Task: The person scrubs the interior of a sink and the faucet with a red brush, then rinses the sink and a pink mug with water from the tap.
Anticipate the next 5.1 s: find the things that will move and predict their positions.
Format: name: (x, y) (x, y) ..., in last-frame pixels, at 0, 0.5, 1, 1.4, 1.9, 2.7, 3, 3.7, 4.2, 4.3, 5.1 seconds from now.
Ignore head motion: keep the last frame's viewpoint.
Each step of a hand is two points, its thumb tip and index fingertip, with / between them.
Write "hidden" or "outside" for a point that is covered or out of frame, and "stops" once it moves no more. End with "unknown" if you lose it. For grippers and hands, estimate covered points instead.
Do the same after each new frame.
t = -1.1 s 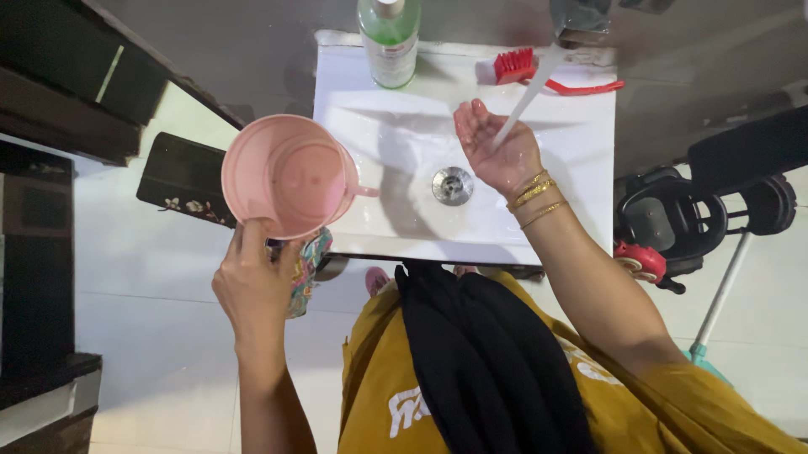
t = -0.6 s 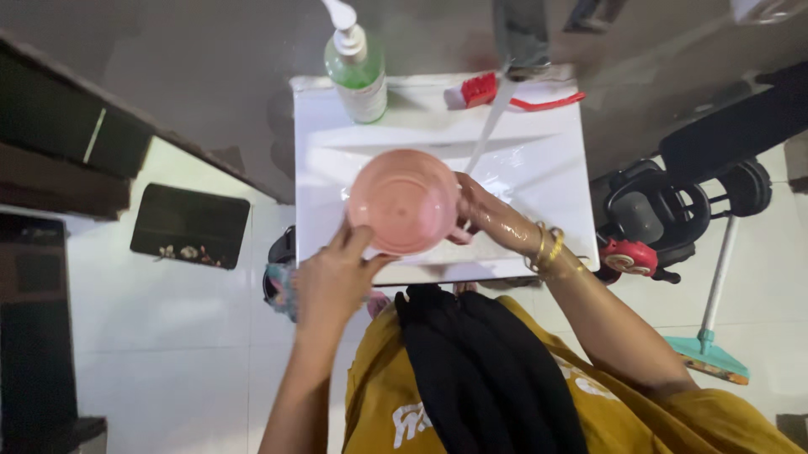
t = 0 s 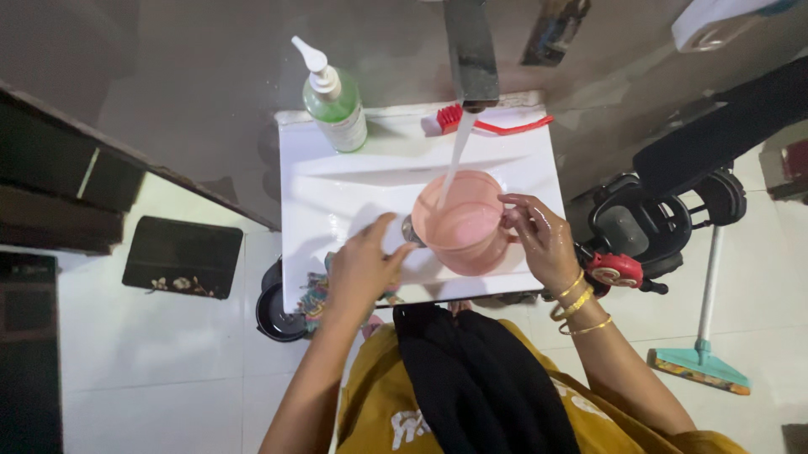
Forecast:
pink plastic mug: (462, 222) (498, 238) (365, 226) (398, 151) (403, 116) stops
multicolored patterned cloth: (321, 296) (342, 306) (349, 296) (349, 295) (403, 254) (455, 102) (541, 137) (450, 241) (438, 231) (436, 235) (429, 184)
chrome faucet lever: (555, 32) (555, 32) (555, 32) (555, 32) (555, 32) (555, 32) (555, 32) (555, 32) outside (544, 18) (544, 18)
left hand: (416, 251)/(393, 221) (361, 311)/(334, 296) (358, 310)/(338, 287) (360, 302)/(345, 288) (373, 233)/(395, 214) (396, 218)/(410, 202) (410, 222)/(426, 225) (442, 212)/(447, 209) (432, 198)/(424, 195) (424, 191)/(422, 197) (395, 248)/(377, 229)
right hand: (513, 214)/(503, 198) (459, 237)/(461, 235) (401, 204)/(385, 191) (406, 204)/(412, 187) (412, 260)/(413, 223) (474, 115)/(460, 105) (560, 83)/(548, 88) (457, 192)/(462, 177) (498, 83)/(512, 59) (469, 130)/(471, 112) (428, 182)/(429, 120)

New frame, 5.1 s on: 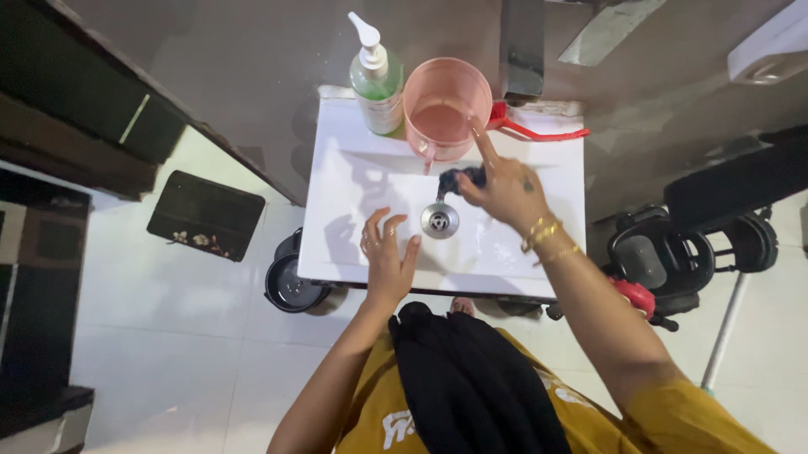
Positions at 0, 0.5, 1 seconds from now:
pink plastic mug: (447, 110) (436, 206) (433, 224)
multicolored patterned cloth: (462, 182) (501, 222) (488, 219)
left hand: (417, 238)/(403, 217) (424, 261)/(370, 224) (441, 265)/(357, 222)
right hand: (461, 180)/(474, 119) (498, 188)/(486, 207) (493, 198)/(495, 163)

